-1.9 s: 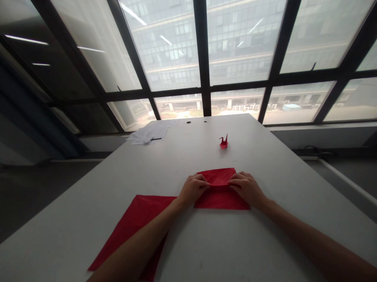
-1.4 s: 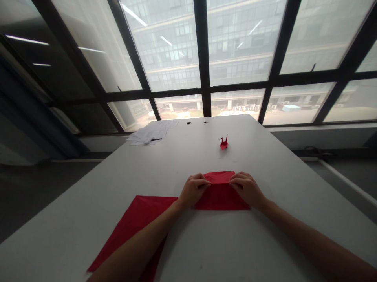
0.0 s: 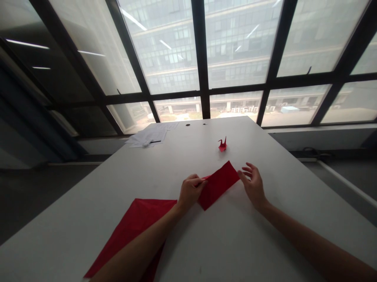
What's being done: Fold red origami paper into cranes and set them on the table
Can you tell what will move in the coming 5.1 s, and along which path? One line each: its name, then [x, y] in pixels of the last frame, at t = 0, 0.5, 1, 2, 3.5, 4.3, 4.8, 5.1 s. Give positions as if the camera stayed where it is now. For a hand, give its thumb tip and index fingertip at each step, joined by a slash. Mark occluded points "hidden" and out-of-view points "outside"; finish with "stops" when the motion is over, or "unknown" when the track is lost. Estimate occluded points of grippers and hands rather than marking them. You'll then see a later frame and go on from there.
red origami paper with folds: [217, 185] [219, 180] [221, 183] [218, 187] [215, 198] [215, 206] [216, 207] [218, 208]
left hand: [207, 181]/[209, 184] [206, 178]/[207, 183] [209, 181]/[210, 186] [212, 185]/[213, 186] [207, 179]/[211, 182] [207, 186]/[210, 179] [209, 185]/[210, 185] [212, 189]/[214, 191]
right hand: [238, 172]/[244, 164] [227, 181]/[226, 178] [227, 180]/[224, 178] [235, 176]/[232, 176] [230, 182]/[226, 185] [230, 185]/[224, 189] [226, 187]/[223, 189] [226, 187]/[223, 184]

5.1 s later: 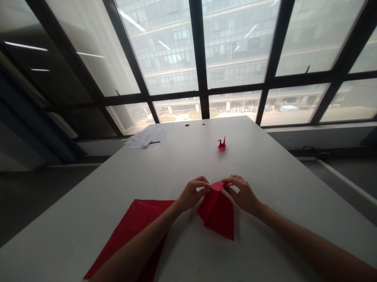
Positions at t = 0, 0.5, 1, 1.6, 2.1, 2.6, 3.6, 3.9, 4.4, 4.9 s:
red origami paper with folds: [217, 208] [216, 203] [221, 199] [220, 197] [218, 193] [217, 197] [219, 202] [220, 204] [222, 204] [221, 200]
left hand: [211, 190]/[213, 191] [209, 189]/[210, 188] [218, 192]/[219, 190] [215, 188]/[219, 184] [217, 192]/[217, 185] [213, 186]/[217, 189] [215, 189]/[214, 183] [215, 189]/[215, 186] [215, 186]/[211, 190] [213, 186]/[215, 182]
right hand: [225, 187]/[222, 184] [223, 193]/[222, 192] [225, 190]/[225, 191] [224, 184]/[223, 178] [222, 191]/[221, 180] [221, 191]/[221, 186] [221, 191]/[221, 187] [222, 191]/[223, 190] [227, 185]/[220, 184] [225, 190]/[224, 184]

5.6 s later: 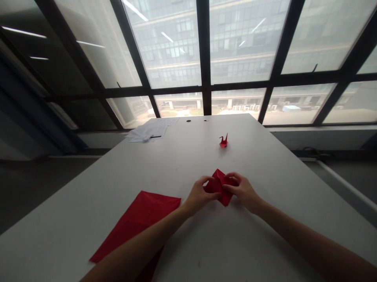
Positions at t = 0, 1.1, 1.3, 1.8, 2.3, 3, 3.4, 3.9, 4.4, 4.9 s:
red origami paper with folds: [220, 187] [221, 182] [220, 185] [220, 196] [222, 184] [221, 187] [220, 186] [220, 188] stops
left hand: [222, 195]/[217, 181] [217, 184]/[205, 167] [216, 183]/[211, 173] [217, 184]/[219, 190] [216, 182]/[217, 184] [228, 211]/[231, 193] [216, 194]/[208, 176] [219, 198]/[218, 182] [215, 196]/[220, 185] [215, 196]/[221, 186]
right hand: [224, 186]/[225, 177] [224, 184]/[230, 169] [222, 186]/[224, 176] [223, 183]/[222, 188] [226, 179]/[228, 178] [231, 186]/[224, 175] [227, 189]/[218, 181] [227, 186]/[224, 180] [232, 180]/[230, 176] [229, 180]/[225, 181]

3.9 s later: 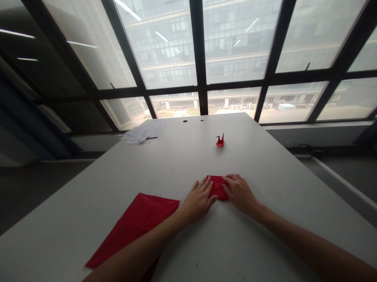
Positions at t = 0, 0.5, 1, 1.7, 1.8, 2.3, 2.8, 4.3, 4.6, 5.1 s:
right hand: [224, 186]/[221, 179] [229, 180]/[227, 175] [226, 179]/[222, 180] [225, 186]/[221, 181] [224, 186]/[221, 183] [226, 185]/[223, 172] [229, 183]/[225, 177] [227, 185]/[225, 185] [225, 190]/[220, 190] [222, 192]/[218, 194]

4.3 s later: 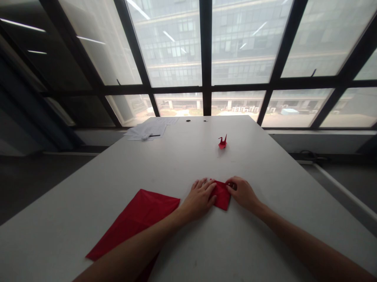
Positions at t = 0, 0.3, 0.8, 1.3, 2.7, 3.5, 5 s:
red origami paper with folds: [219, 194] [218, 194] [218, 194] [217, 194] [213, 189] [213, 186] [220, 189]
left hand: [215, 196]/[219, 186] [215, 196]/[217, 183] [213, 195]/[217, 181] [218, 198]/[221, 184] [213, 195]/[220, 185] [210, 192]/[218, 190] [218, 202]/[223, 196]
right hand: [229, 186]/[226, 186] [226, 191]/[221, 191] [223, 193]/[219, 195] [224, 196]/[218, 197] [220, 195]/[216, 197] [220, 194]/[215, 190] [234, 183]/[222, 178]

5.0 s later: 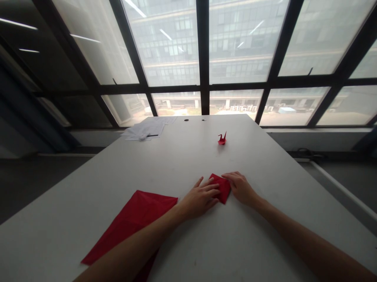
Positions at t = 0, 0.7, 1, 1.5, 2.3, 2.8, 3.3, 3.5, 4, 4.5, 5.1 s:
left hand: [217, 201]/[222, 195] [216, 201]/[222, 197] [217, 202]/[225, 194] [217, 202]/[226, 195] [219, 204]/[225, 200] [219, 206]/[227, 195] [219, 206]/[227, 195] [219, 207]/[227, 196] [219, 207]/[227, 196] [219, 207]/[226, 197] [209, 197]/[223, 199]
right hand: [233, 181]/[221, 176] [227, 187]/[224, 187] [227, 186]/[225, 187] [225, 184]/[221, 181] [227, 183]/[225, 180] [227, 184]/[225, 181] [228, 181]/[224, 173] [231, 180]/[224, 172] [229, 179]/[224, 170] [225, 188]/[220, 187] [225, 187]/[221, 185]

